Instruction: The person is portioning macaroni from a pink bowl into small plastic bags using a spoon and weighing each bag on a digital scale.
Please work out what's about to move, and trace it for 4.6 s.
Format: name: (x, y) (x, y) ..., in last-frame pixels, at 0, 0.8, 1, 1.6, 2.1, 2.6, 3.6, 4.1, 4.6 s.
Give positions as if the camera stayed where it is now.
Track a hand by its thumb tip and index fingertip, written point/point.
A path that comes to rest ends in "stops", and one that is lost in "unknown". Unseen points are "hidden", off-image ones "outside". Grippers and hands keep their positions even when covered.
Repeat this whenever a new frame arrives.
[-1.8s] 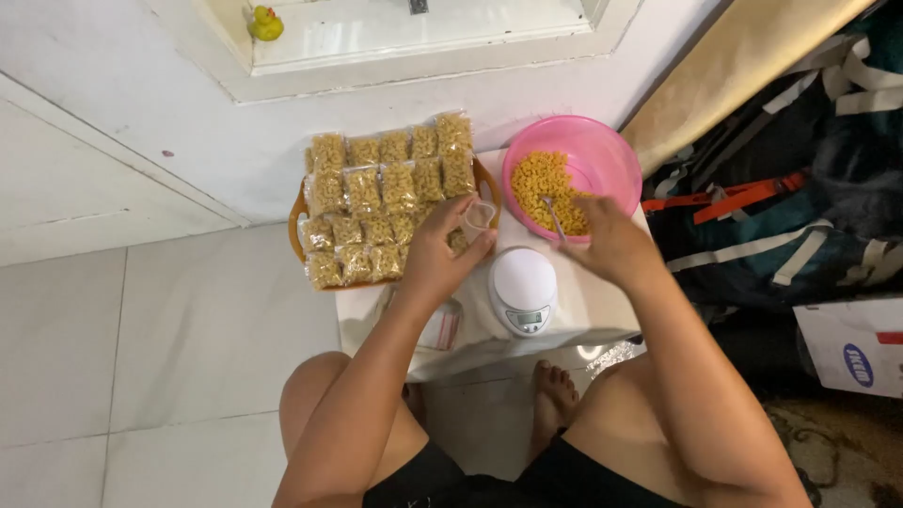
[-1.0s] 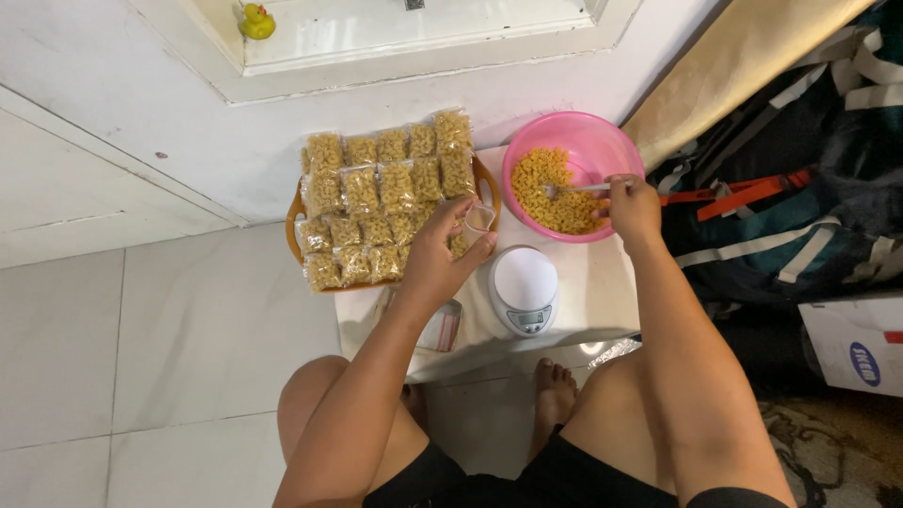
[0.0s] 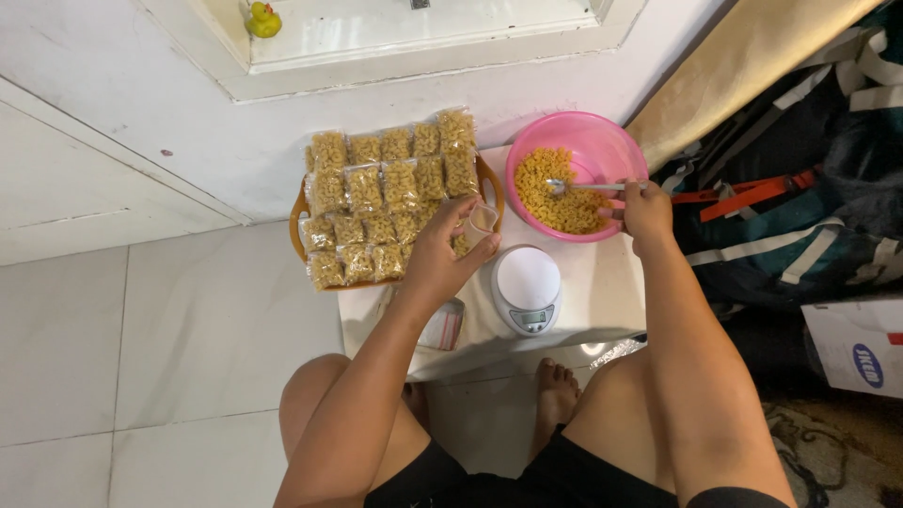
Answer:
metal spoon: (591, 186) (567, 186) (562, 191) (580, 185) (589, 188) (592, 173) (588, 174) (583, 181) (578, 184)
right hand: (633, 180)/(620, 186) (629, 165)/(604, 175) (611, 187)/(588, 193) (607, 175)/(596, 182) (633, 179)/(617, 185) (643, 168)/(625, 173) (628, 161)/(611, 168) (621, 176)/(603, 180) (619, 178)/(603, 180)

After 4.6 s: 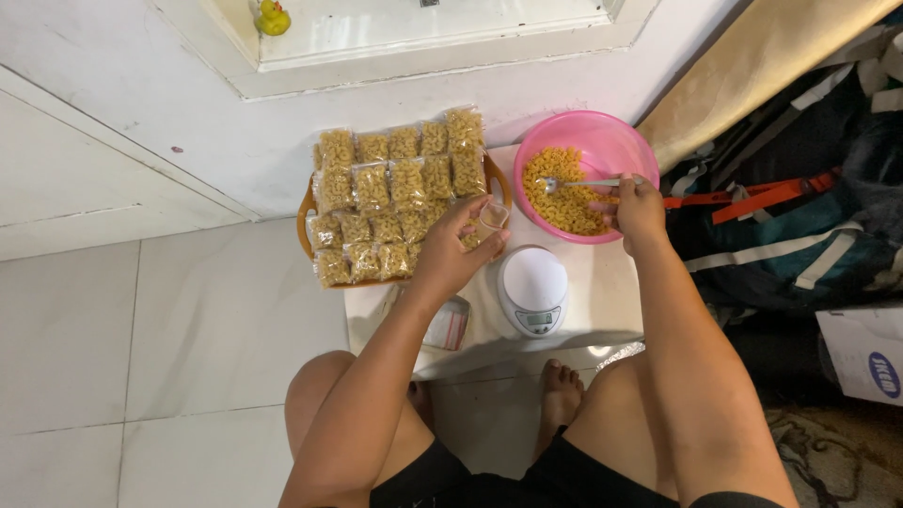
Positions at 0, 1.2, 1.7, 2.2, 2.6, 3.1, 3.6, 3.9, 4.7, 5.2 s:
metal spoon: (586, 183) (585, 160) (582, 184) (585, 186) (586, 184) (584, 184) (585, 182) (586, 181) (572, 187) (589, 170)
right hand: (628, 177)/(612, 179) (642, 152)/(617, 157) (621, 172)/(603, 179) (629, 176)/(611, 182) (627, 174)/(610, 180) (627, 175)/(608, 179) (627, 176)/(610, 178) (628, 175)/(610, 177) (629, 164)/(602, 177) (628, 156)/(612, 164)

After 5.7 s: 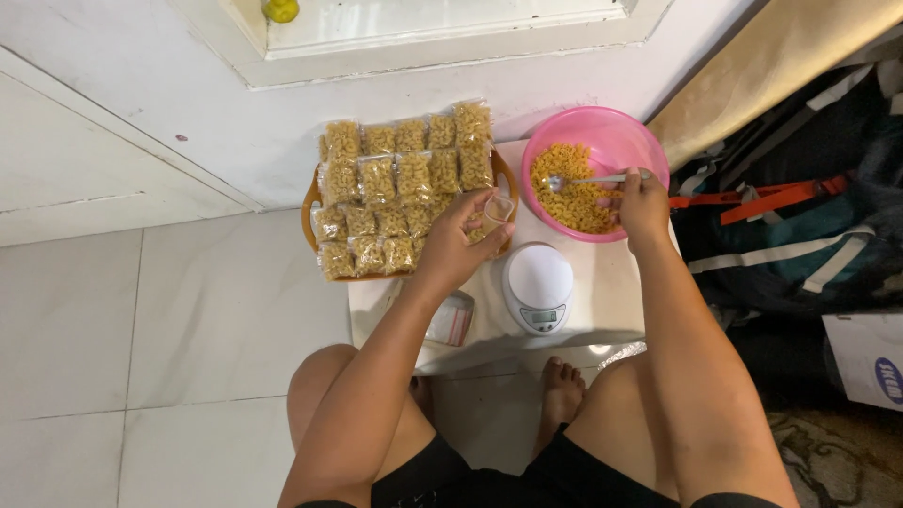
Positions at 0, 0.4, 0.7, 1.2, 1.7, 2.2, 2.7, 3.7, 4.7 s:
metal spoon: (593, 179) (591, 179) (595, 177) (600, 164) (571, 194) (593, 175) (590, 179) (589, 177) (595, 163)
right hand: (633, 171)/(615, 176) (632, 172)/(613, 175) (638, 173)/(619, 175) (652, 162)/(631, 165) (616, 186)/(593, 193) (631, 163)/(618, 170) (633, 171)/(614, 177) (635, 169)/(618, 174) (643, 151)/(621, 158)

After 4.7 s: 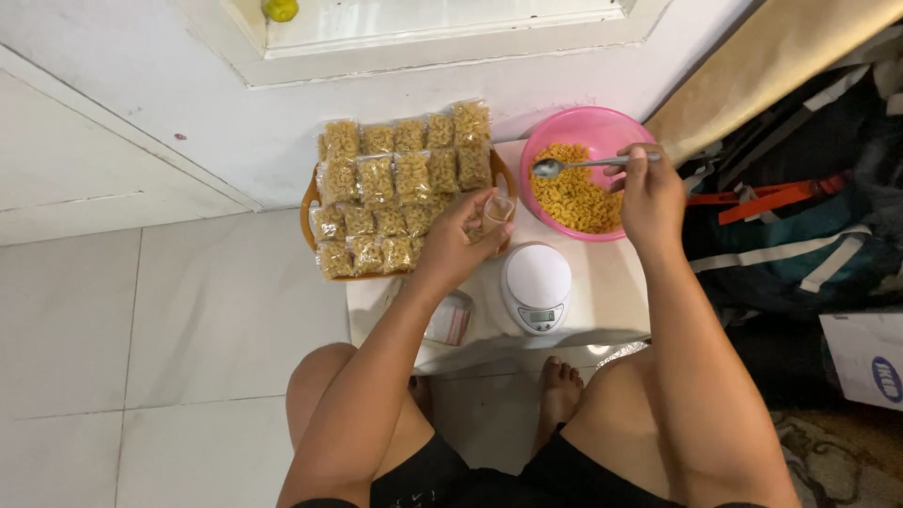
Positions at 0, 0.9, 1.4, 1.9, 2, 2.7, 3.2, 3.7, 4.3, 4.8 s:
metal spoon: (594, 162) (588, 184) (588, 183) (586, 184) (585, 184) (601, 158) (589, 173) (585, 180) (586, 181) (609, 158)
right hand: (642, 151)/(619, 157) (629, 174)/(612, 179) (635, 172)/(616, 179) (633, 172)/(615, 180) (632, 171)/(614, 179) (661, 145)/(634, 150) (649, 163)/(621, 168) (619, 170)/(604, 176) (632, 172)/(612, 177) (665, 148)/(639, 153)

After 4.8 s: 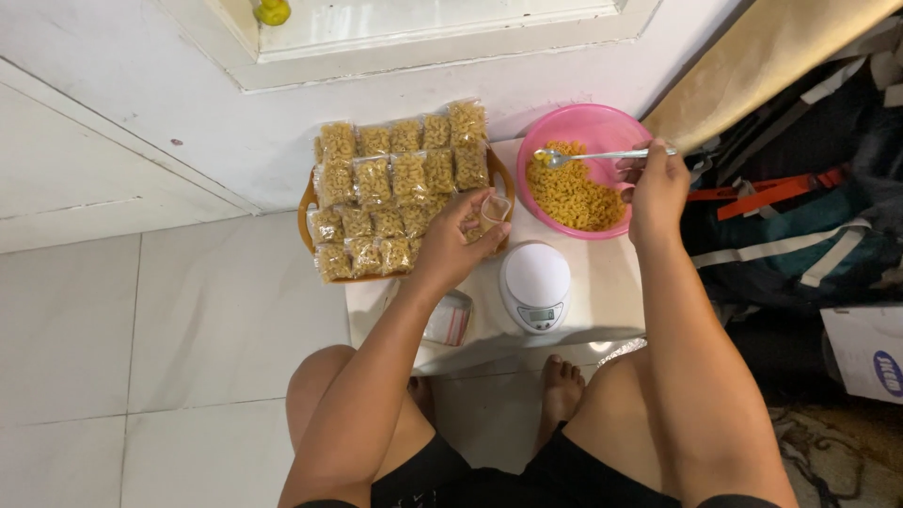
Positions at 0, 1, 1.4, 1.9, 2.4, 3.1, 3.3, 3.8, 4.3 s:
metal spoon: (605, 155) (603, 167) (582, 180) (585, 182) (582, 183) (595, 168) (601, 154) (579, 175) (582, 176)
right hand: (661, 144)/(635, 149) (647, 153)/(627, 159) (621, 167)/(602, 174) (626, 167)/(611, 174) (625, 168)/(608, 175) (642, 158)/(620, 164) (656, 143)/(630, 149) (638, 169)/(612, 173) (618, 163)/(602, 169)

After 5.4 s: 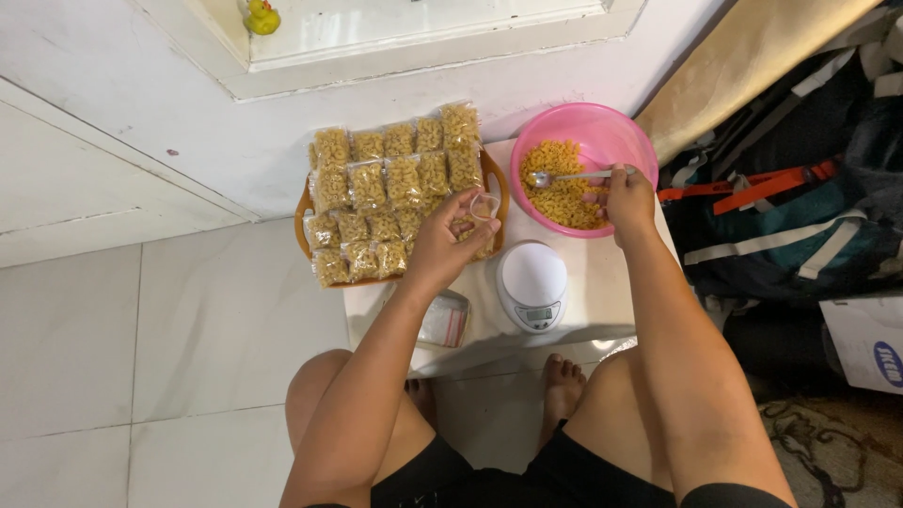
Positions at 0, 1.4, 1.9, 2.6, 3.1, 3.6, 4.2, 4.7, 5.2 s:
metal spoon: (577, 176) (616, 157) (584, 181) (588, 181) (578, 180) (583, 180) (585, 183) (595, 158) (556, 189)
small clear plastic bag: (478, 214) (499, 198) (482, 204) (478, 216) stops
left hand: (497, 229)/(480, 191) (522, 216)/(503, 168) (504, 215)/(486, 175) (496, 228)/(481, 188) (497, 228)/(481, 191) (496, 227)/(479, 191) stops
right hand: (621, 167)/(603, 172) (674, 143)/(650, 151) (615, 166)/(603, 172) (628, 168)/(615, 173) (621, 167)/(608, 173) (623, 165)/(608, 172) (630, 166)/(613, 174) (651, 144)/(627, 151) (609, 177)/(583, 185)

